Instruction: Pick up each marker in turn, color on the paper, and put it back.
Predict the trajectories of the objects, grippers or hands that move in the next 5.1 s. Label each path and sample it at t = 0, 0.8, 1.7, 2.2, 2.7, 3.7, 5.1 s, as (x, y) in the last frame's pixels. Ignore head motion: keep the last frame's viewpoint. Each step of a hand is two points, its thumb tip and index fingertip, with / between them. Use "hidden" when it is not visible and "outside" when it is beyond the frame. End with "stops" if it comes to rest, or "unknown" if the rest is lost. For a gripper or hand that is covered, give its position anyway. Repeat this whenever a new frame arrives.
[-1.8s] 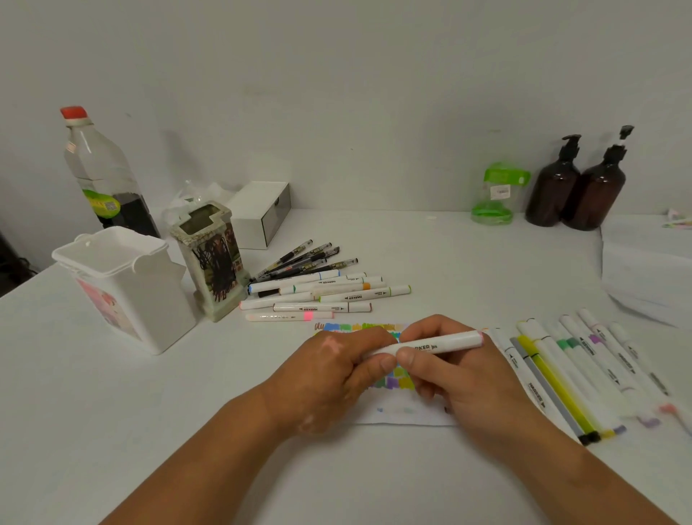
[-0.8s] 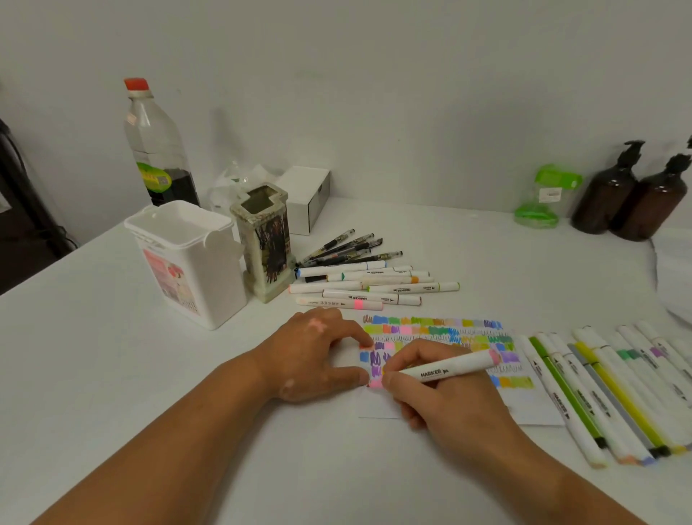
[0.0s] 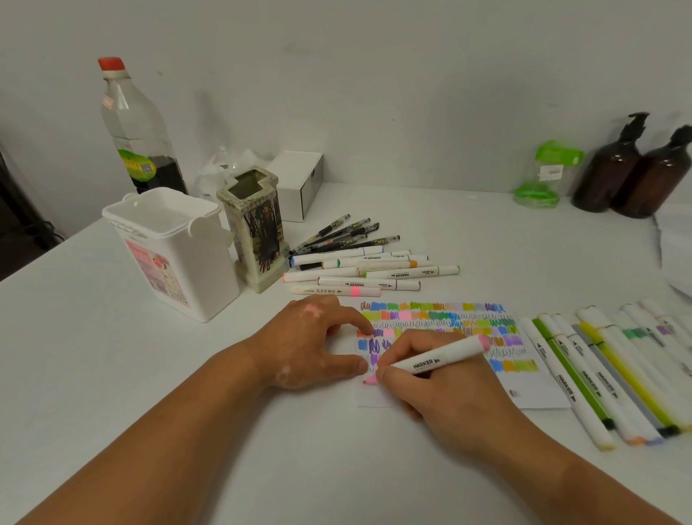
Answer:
white marker with pink ends: (430, 359) (434, 355) (429, 361) (502, 314) (497, 312) (442, 341) hidden
left hand: (370, 358)/(374, 323) (371, 360)/(375, 326) (369, 360)/(375, 326) (332, 298)/(350, 279) (368, 322)/(378, 314) (375, 319)/(390, 307) (354, 323)/(355, 323)
right hand: (376, 370)/(380, 373) (381, 366)/(391, 375) (373, 371)/(376, 374) (443, 311)/(448, 318) (456, 312)/(456, 318) (464, 295)/(426, 321) (402, 276)/(392, 277)

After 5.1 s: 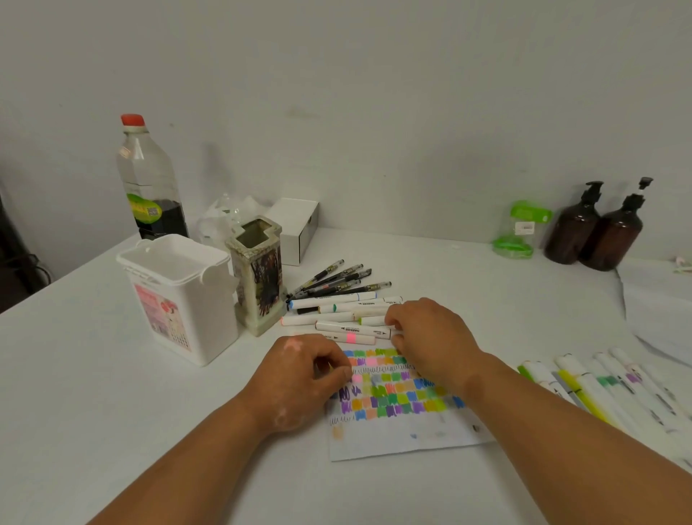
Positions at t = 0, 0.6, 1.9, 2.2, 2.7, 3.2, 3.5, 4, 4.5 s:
white marker with brown ends: (357, 329) (414, 323) (446, 361) (432, 375) (405, 399) (405, 400) (407, 395) (453, 362) (472, 351)
left hand: (352, 369)/(352, 368) (373, 377)/(377, 351) (384, 380)/(383, 355) (358, 404)/(358, 381) (354, 406)/(357, 376) (353, 405)/(357, 377) (354, 406)/(358, 377) (341, 366)/(351, 353) (350, 361)/(353, 347)
right hand: (395, 323)/(386, 323) (401, 371)/(403, 368) (406, 361)/(413, 368) (385, 384)/(380, 387) (361, 417)/(359, 416) (363, 420)/(363, 423) (363, 417)/(365, 420) (398, 372)/(400, 373) (429, 351)/(428, 352)

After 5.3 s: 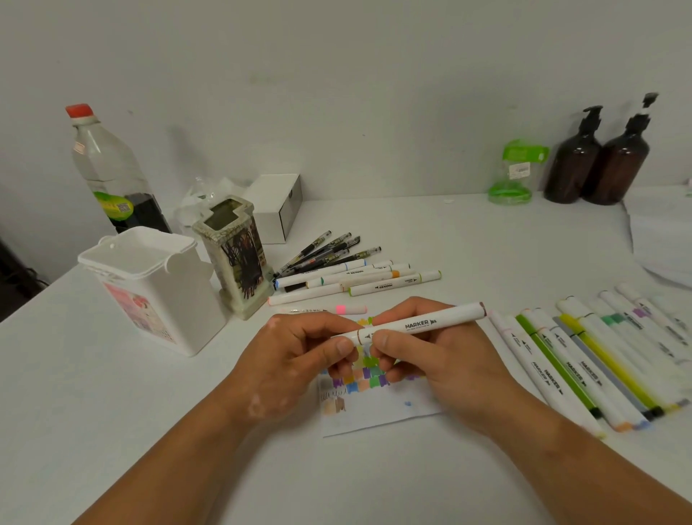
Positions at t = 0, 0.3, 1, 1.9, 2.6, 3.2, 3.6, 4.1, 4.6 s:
white marker with brown ends: (411, 326) (396, 330) (497, 359) (520, 375) stops
slim highlighter with pink band: (321, 311) (321, 311) (321, 311) (316, 310) (411, 315) (393, 330) (388, 334) (424, 328) (379, 372)
left hand: (348, 339)/(365, 332) (341, 332)/(360, 322) (350, 371)/(349, 342) (342, 366)/(340, 338) (351, 358)/(347, 340) (361, 339)/(383, 339) (367, 341)/(377, 349) (353, 376)/(351, 356) (346, 379)/(342, 350)
right hand: (372, 335)/(372, 329) (419, 300)/(371, 316) (457, 339)/(469, 325) (338, 302)/(336, 303) (387, 331)/(388, 327) (372, 337)/(370, 334) (362, 343)/(368, 340) (405, 331)/(402, 339) (347, 384)/(347, 388)

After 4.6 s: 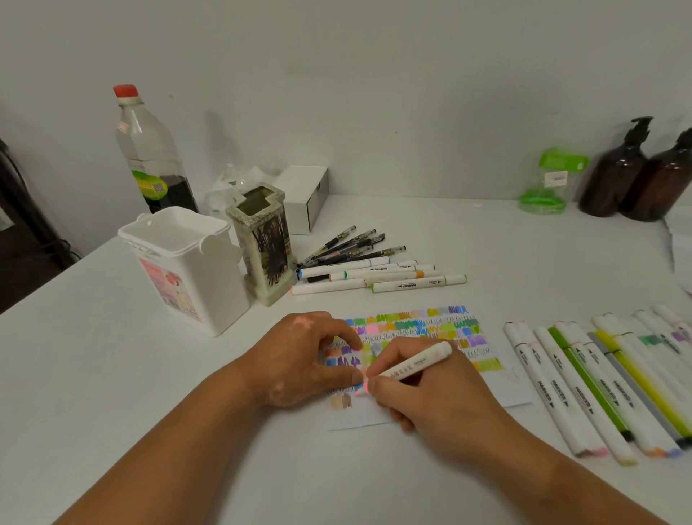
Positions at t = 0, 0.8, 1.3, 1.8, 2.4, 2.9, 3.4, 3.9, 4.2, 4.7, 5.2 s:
slim highlighter with pink band: (405, 368) (408, 372) (410, 366) (484, 313) (462, 313) (428, 329) (427, 328) (398, 358) (491, 347) (516, 372) (512, 365)
left hand: (366, 373)/(362, 345) (364, 376)/(361, 344) (364, 374)/(361, 344) (318, 305)/(333, 314) (363, 328)/(367, 326) (369, 336)/(383, 326) (370, 335)/(383, 328) (370, 344)/(382, 325) (368, 368)/(367, 333) (361, 366)/(359, 334) (359, 361)/(357, 331)
right hand: (369, 378)/(369, 381) (369, 388)/(370, 390) (370, 378)/(376, 388) (435, 313)/(440, 319) (438, 319)/(432, 318) (408, 329)/(404, 322) (406, 329)/(402, 321) (385, 369)/(393, 365) (476, 339)/(499, 350) (494, 314)/(497, 321) (454, 280)/(449, 274)

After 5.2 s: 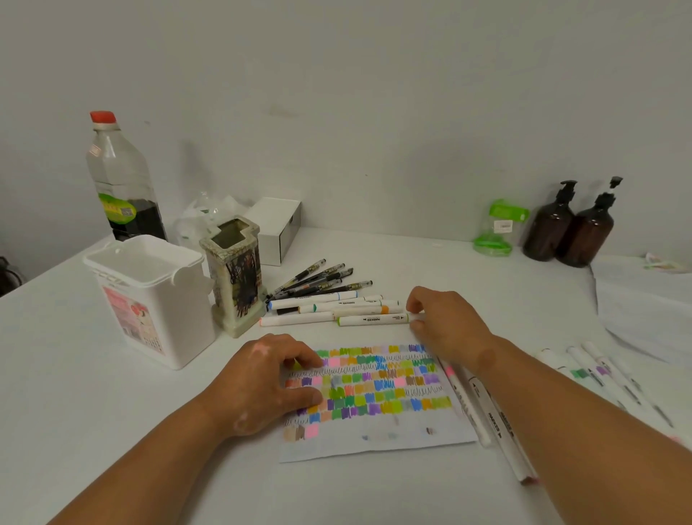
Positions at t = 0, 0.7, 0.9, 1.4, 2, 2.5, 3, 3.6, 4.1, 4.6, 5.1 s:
white marker with green ends: (381, 319) (408, 314) (391, 346) (383, 359) (424, 355) (383, 393) (382, 395) (386, 389) (442, 347) (414, 352) (395, 358)
left hand: (326, 395)/(325, 364) (333, 390)/(330, 367) (335, 387)/(345, 351) (343, 366)/(367, 358) (329, 383)/(331, 370) (332, 414)/(329, 378) (331, 412)/(331, 377) (331, 413)/(330, 375) (307, 340)/(312, 320) (332, 369)/(346, 358) (337, 369)/(349, 353)
right hand: (416, 315)/(411, 310) (372, 353)/(376, 334) (352, 362)/(358, 354) (362, 364)/(364, 360) (394, 356)/(383, 360) (339, 411)/(338, 412) (339, 415)/(338, 421) (341, 410)/(349, 422) (397, 343)/(398, 342) (387, 354)/(386, 356) (367, 358)/(370, 359)

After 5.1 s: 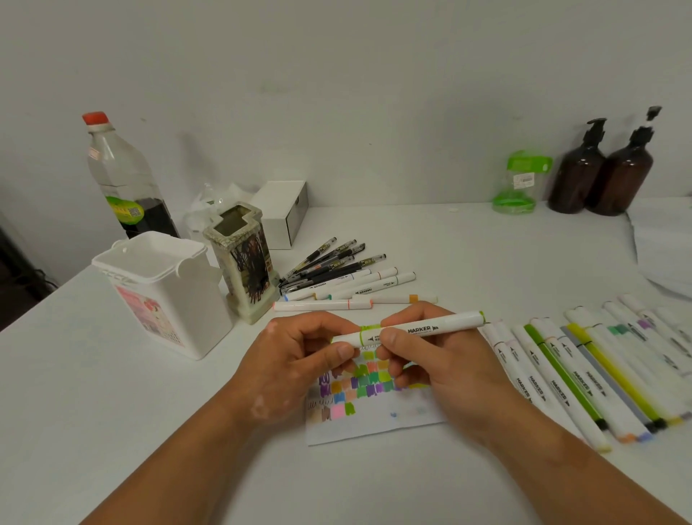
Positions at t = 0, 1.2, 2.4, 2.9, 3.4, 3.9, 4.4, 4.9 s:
white marker with green ends: (409, 330) (487, 373) hidden hidden hidden (476, 370) stops
slim highlighter with orange band: (396, 300) (396, 300) (426, 322) (398, 336) (397, 342) (402, 369) (383, 384) (389, 381)
left hand: (350, 347)/(361, 330) (344, 378)/(345, 339) (354, 360)/(355, 339) (362, 347)/(377, 340) (375, 347)/(388, 348) (356, 385)/(353, 364) stops
right hand: (379, 333)/(382, 334) (461, 348)/(479, 334) (402, 314)/(404, 333) (387, 337)/(384, 332) (373, 347)/(376, 342) (367, 390)/(364, 389) (354, 397)/(352, 404) (358, 397)/(357, 404)

